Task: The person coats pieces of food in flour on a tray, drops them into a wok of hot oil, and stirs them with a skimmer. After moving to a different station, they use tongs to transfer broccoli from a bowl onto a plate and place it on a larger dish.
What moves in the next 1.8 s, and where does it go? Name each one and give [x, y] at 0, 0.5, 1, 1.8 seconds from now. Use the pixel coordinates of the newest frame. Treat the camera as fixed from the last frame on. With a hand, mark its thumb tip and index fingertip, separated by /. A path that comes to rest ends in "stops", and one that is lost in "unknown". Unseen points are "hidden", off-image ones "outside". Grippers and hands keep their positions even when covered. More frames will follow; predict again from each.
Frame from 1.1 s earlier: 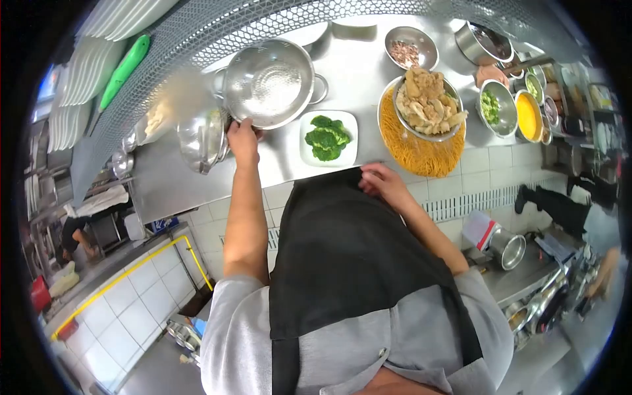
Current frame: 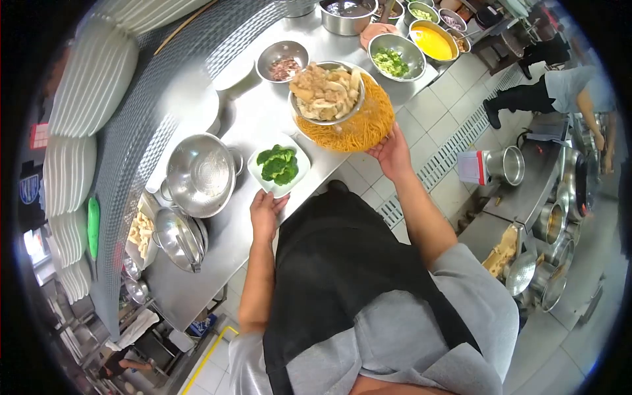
large noodle plate topped with a bowl of fried food: [342, 109] [343, 90] [325, 90] hidden
left hand: [267, 189]/[273, 187] [292, 156]/[281, 148] [295, 231]/[299, 227] [284, 328]/[288, 327]
right hand: [393, 121]/[370, 121] [385, 103]/[377, 100] [396, 204]/[400, 206] [258, 277]/[256, 273]

